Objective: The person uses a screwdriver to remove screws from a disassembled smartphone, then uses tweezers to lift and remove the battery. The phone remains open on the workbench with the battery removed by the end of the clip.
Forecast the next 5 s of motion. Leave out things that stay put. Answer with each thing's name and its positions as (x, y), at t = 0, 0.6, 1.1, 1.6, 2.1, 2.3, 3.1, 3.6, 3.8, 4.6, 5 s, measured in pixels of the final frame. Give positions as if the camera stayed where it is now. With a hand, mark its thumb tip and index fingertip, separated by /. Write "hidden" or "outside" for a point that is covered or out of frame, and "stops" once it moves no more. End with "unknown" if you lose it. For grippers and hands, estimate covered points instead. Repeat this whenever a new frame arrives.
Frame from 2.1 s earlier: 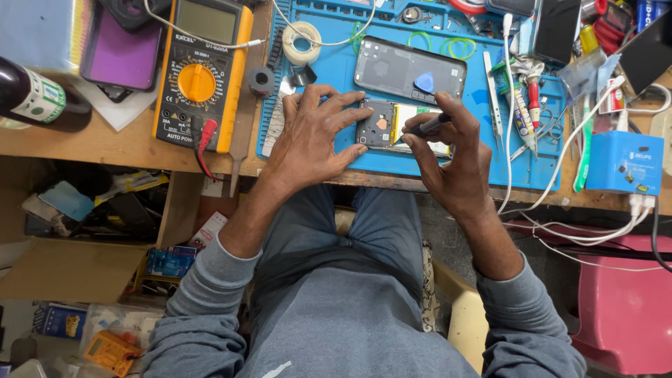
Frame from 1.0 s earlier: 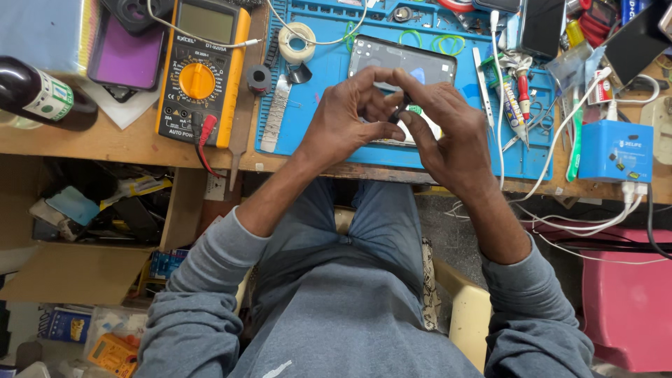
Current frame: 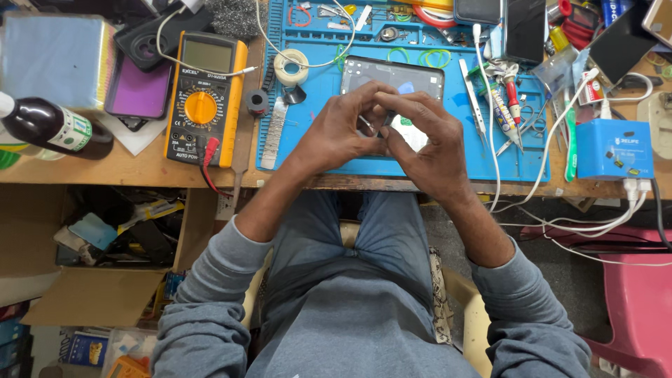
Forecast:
black precision screwdriver: (386, 119) (398, 122) (418, 113) (468, 94) (407, 104) (409, 90) (399, 88) (391, 79) (400, 71) (394, 71) (396, 76)
left hand: (390, 150)/(394, 97) (391, 148)/(392, 111) (371, 148)/(372, 139) (376, 78)/(390, 74) (360, 160)/(367, 105) (360, 161)/(365, 105) (360, 161)/(367, 105) (390, 94)/(390, 35) (396, 101)/(388, 48) (391, 101)/(399, 62) (395, 105)/(388, 70)
right hand: (384, 132)/(382, 95) (388, 137)/(396, 84) (406, 127)/(450, 61) (443, 100)/(518, 57) (391, 116)/(412, 71) (391, 101)/(414, 55) (377, 101)/(394, 55) (385, 96)/(384, 44) (388, 87)/(387, 32) (390, 86)/(390, 34) (383, 93)/(407, 28)

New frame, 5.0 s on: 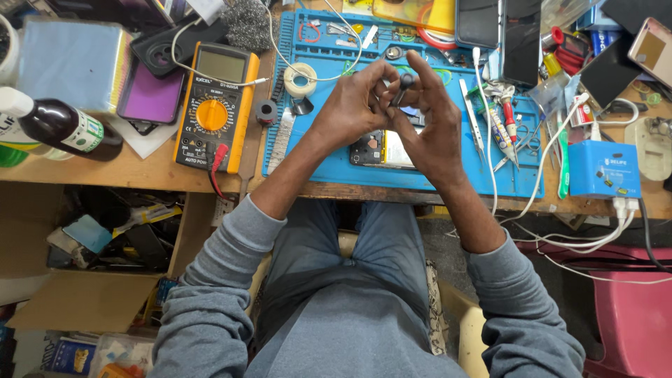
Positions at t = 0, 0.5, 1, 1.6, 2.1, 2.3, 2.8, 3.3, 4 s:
black precision screwdriver: (400, 92) (425, 85) (402, 98) (379, 94) (372, 85) (374, 84) (374, 85) (371, 88) (398, 76)
left hand: (397, 120)/(392, 86) (382, 116)/(381, 111) (359, 153)/(360, 91) (361, 173)/(351, 93) (369, 104)/(372, 54) (380, 108)/(366, 62) (376, 111)/(367, 60) (377, 111)/(381, 67) (372, 115)/(366, 108)
right hand: (387, 108)/(413, 49) (413, 96)/(457, 47) (388, 109)/(420, 61) (365, 105)/(384, 63) (365, 94)/(359, 50) (372, 84)/(366, 44) (370, 93)/(365, 51) (368, 102)/(367, 54) (386, 87)/(420, 35)

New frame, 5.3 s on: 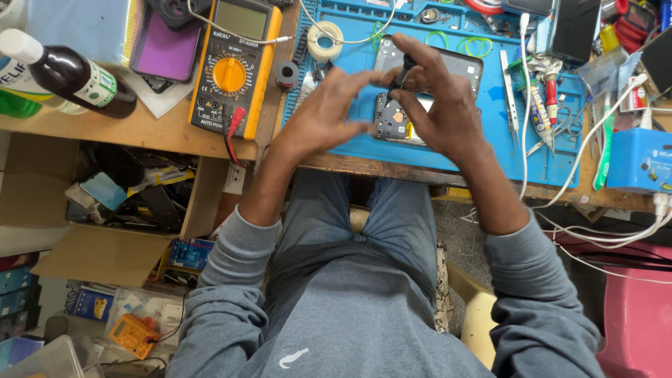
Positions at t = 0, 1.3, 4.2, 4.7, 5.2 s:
black precision screwdriver: (402, 76) (403, 68) (424, 90) (413, 97) (420, 103)
left hand: (373, 136)/(382, 74) (395, 95)/(391, 53) unknown
right hand: (392, 95)/(400, 39) (396, 83)/(405, 32) (403, 107)/(440, 83) (398, 121)/(422, 99) (395, 122)/(441, 90)

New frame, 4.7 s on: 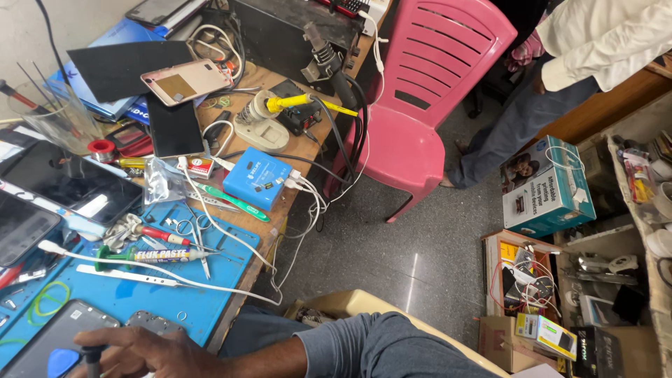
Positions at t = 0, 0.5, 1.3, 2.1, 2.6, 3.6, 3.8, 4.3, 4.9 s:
black precision screwdriver: (92, 359) (97, 369) outside outside outside (114, 297) (110, 331) outside outside
right hand: outside/(104, 344) outside/(94, 339) outside/(45, 353) outside outside (114, 309)/(108, 247) (111, 344)/(95, 289) outside outside

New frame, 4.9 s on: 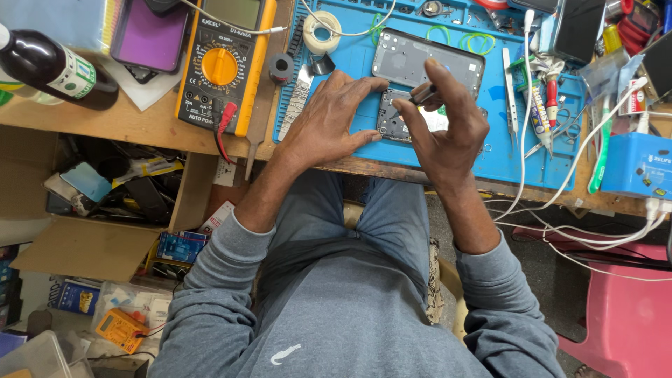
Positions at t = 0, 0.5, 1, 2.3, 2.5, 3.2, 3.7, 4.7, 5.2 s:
black precision screwdriver: (419, 96) (420, 72) (418, 80) (442, 78) (453, 69) (427, 102) (420, 108) (405, 101) (398, 105)
left hand: (377, 141)/(385, 81) (408, 103)/(416, 61) (414, 109)/(428, 54) (389, 103)/(397, 87) (394, 108)/(397, 93) (371, 135)/(388, 89) (374, 140)/(385, 103) (395, 124)/(404, 76) (358, 126)/(368, 83)
right hand: (396, 102)/(431, 65) (406, 93)/(420, 38) (406, 87)/(419, 44) (423, 88)/(484, 33) (431, 82)/(503, 26) (407, 110)/(450, 70) (403, 115)/(438, 74) (388, 117)/(399, 63) (382, 123)/(386, 77)

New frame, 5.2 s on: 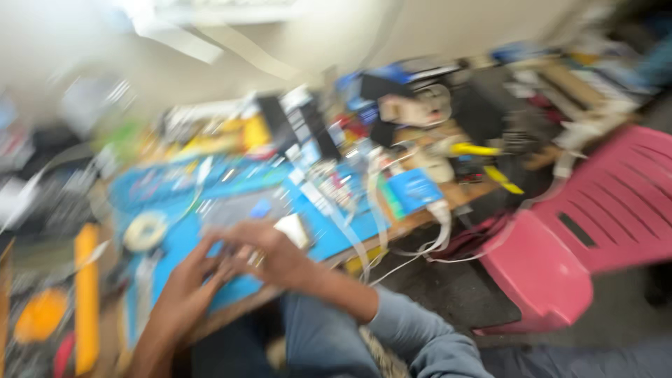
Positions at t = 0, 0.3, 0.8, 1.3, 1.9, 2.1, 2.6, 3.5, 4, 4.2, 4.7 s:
black precision screwdriver: (231, 248) (229, 251) (227, 256) (228, 257) (233, 242) (237, 244) (253, 229) (307, 211) (295, 211) (295, 210) (319, 201)
left hand: (229, 273)/(220, 236) (219, 277)/(215, 251) (235, 269)/(223, 247) (237, 273)/(230, 255) (226, 273)/(226, 258) (228, 277)/(230, 262) (247, 270)/(239, 262) (249, 281)/(233, 236) (249, 281)/(229, 234) (240, 286)/(243, 238) (232, 257)/(262, 243)
right hand: (238, 263)/(215, 233) (218, 270)/(196, 234) (227, 274)/(206, 234) (235, 271)/(208, 235) (241, 261)/(218, 223) (244, 261)/(221, 221) (255, 241)/(254, 196) (301, 218)/(333, 184) (288, 212)/(309, 182) (291, 212)/(310, 183) (314, 200)/(342, 178)

